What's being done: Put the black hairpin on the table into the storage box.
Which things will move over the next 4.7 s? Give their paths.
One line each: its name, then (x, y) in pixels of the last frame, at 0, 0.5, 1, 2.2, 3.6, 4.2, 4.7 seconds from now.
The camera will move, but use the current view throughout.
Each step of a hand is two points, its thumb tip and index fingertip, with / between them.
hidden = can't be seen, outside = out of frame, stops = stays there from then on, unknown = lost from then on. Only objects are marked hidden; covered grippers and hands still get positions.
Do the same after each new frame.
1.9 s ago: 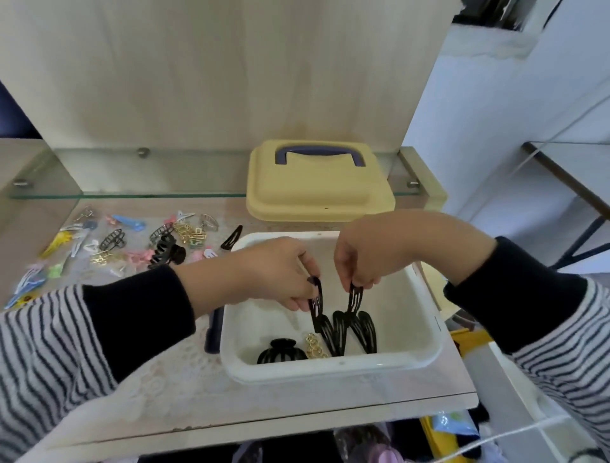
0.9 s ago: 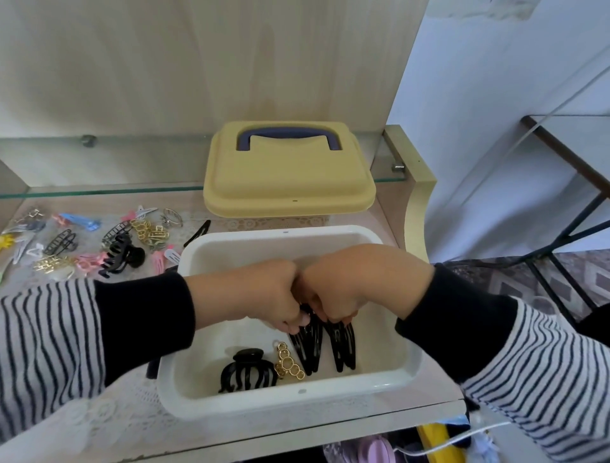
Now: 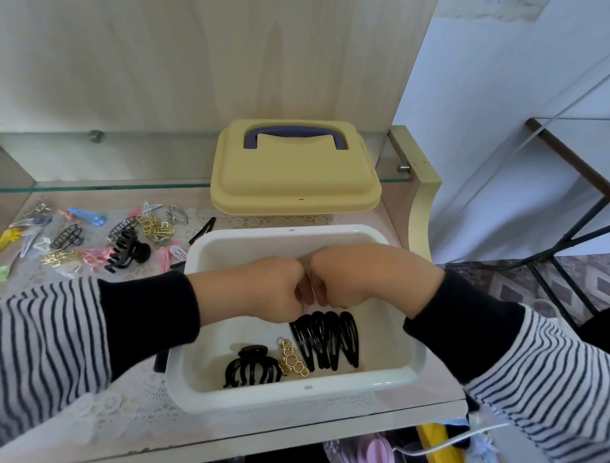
black snap hair clip: hidden hidden (90, 335) hidden (198, 198) (317, 278) (330, 326)
white snap clip with green charm: hidden hidden outside outside (97, 237) (275, 293) (276, 315)
left hand: (302, 301)/(313, 299) (281, 253)/(297, 253) (30, 215)/(61, 203) (36, 332)/(24, 322) (137, 198)/(148, 184) (284, 271)/(282, 268) (276, 284)/(283, 290)
right hand: (328, 293)/(319, 304) (300, 254)/(301, 263) (90, 192)/(98, 190) (137, 327)/(148, 292) (208, 179)/(202, 187) (324, 256)/(307, 269) (329, 293)/(316, 317)

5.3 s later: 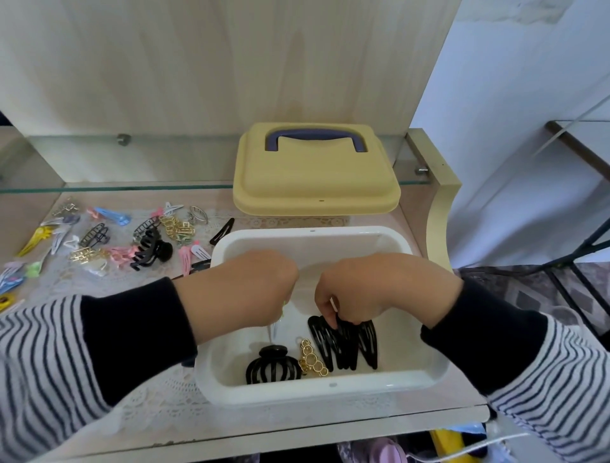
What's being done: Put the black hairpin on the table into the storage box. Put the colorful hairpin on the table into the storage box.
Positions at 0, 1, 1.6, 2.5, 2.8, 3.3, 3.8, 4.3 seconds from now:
large black claw clip: (151, 249) (151, 249) (151, 249) (151, 249) (147, 252) (146, 251) (125, 260) (104, 183)
small white claw clip: (96, 268) (96, 268) hidden hidden hidden hidden (76, 267) (43, 205)
left hand: (274, 289)/(279, 290) (286, 259)/(305, 262) (63, 200)/(92, 185) (91, 279)/(87, 256) (95, 281)/(93, 268) (96, 281)/(88, 270) (79, 274)/(75, 263) (44, 201)/(54, 178)
right hand: (344, 306)/(332, 325) (312, 275)/(307, 279) (115, 197)/(119, 198) (124, 278)/(143, 244) (130, 280)/(144, 258) (139, 257)/(167, 249) (125, 266)/(141, 257) (110, 160)/(109, 164)

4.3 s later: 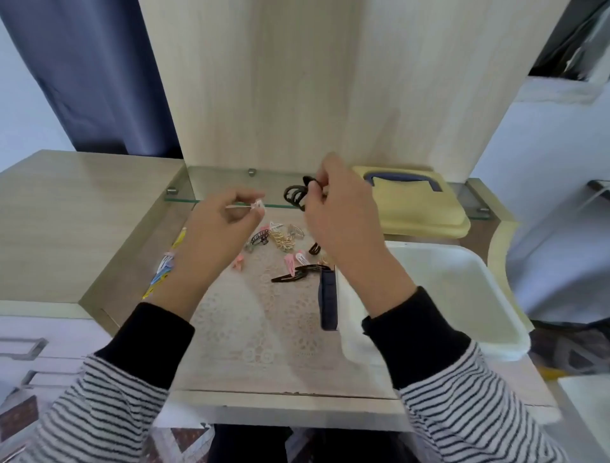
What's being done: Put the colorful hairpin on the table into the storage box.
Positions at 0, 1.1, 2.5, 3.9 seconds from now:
large black claw clip: (301, 194) (422, 295) (426, 303) (426, 303)
left hand: (262, 202)/(264, 190) (362, 272)/(366, 276) (394, 268)/(399, 254) (213, 266)/(214, 253)
right hand: (316, 180)/(318, 182) (434, 275)/(439, 281) (419, 262)/(420, 254) (236, 265)/(245, 251)

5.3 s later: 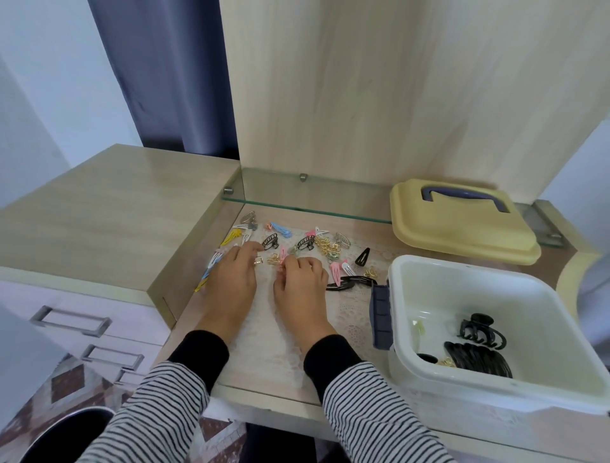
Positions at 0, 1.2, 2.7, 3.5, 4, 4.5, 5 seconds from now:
small gold claw clip: (257, 260) (453, 290) (416, 336) (405, 339) stops
small pink triangular claw clip: (280, 267) (469, 286) hidden (411, 325) stops
left hand: (247, 259)/(257, 249) (460, 286)/(463, 288) (419, 303)/(421, 312) (430, 267)/(430, 253) (291, 238)/(298, 230) (236, 292)/(226, 263) (222, 289)/(218, 259)
right hand: (280, 277)/(284, 267) (469, 284)/(467, 282) (415, 315)/(419, 311) (444, 269)/(431, 269) (326, 237)/(326, 238) (284, 281)/(288, 251) (278, 282)/(280, 258)

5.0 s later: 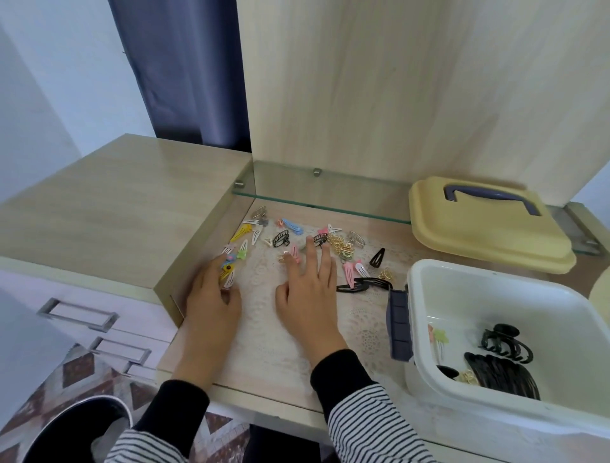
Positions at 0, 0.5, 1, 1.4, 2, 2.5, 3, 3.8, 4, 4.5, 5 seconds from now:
pale pink snap clip: (230, 280) (240, 284) (251, 288) (249, 284) (243, 274) (394, 237) (489, 307) (459, 356) stops
small gold claw clip: (284, 258) (284, 258) (283, 274) (281, 281) (283, 266) (433, 232) (504, 313) (496, 325) (496, 325) (467, 319) (428, 339)
left hand: (231, 287)/(228, 256) (247, 286)/(251, 285) (253, 293)/(258, 273) (247, 297)/(253, 282) (248, 273)/(253, 271) (391, 235)/(394, 223) (493, 305)/(491, 304) (457, 332)/(460, 337) (458, 324)/(463, 328) (452, 259)/(454, 246) (439, 257)/(433, 262)
right hand: (289, 282)/(292, 257) (287, 281)/(293, 257) (285, 279)/(292, 269) (278, 282)/(290, 278) (279, 266)/(281, 255) (436, 238)/(425, 229) (504, 318)/(486, 312) (507, 323)/(484, 315) (505, 323)/(483, 315) (474, 316)/(457, 309) (432, 328)/(428, 326)

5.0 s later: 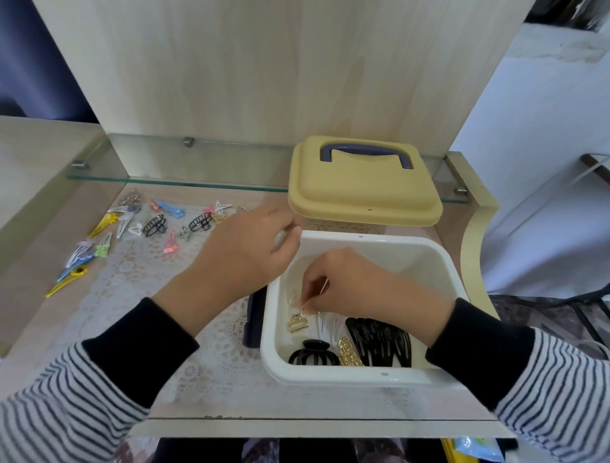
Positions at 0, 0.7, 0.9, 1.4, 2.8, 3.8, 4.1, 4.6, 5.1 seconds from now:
small white triangular claw clip: (136, 229) (136, 229) (136, 229) (136, 229) (142, 237) (192, 193) (304, 233) hidden hidden
bright pink snap clip: (171, 242) (171, 242) (171, 242) hidden (167, 242) (223, 184) (358, 213) (358, 296) (338, 318)
left hand: (298, 227)/(300, 232) (295, 226)/(295, 240) (294, 225)/(298, 231) (213, 225)/(223, 221) (136, 248)/(137, 233) (189, 186)/(186, 183) (309, 233)/(307, 233) (302, 278)/(314, 282) (302, 285)/(315, 291)
right hand: (304, 303)/(301, 302) (292, 310)/(279, 310) (307, 285)/(299, 281) (276, 192)/(265, 191) (165, 259)/(171, 253) (231, 196)/(218, 185) (349, 210)/(343, 214) (360, 284)/(352, 285) (340, 304)/(330, 301)

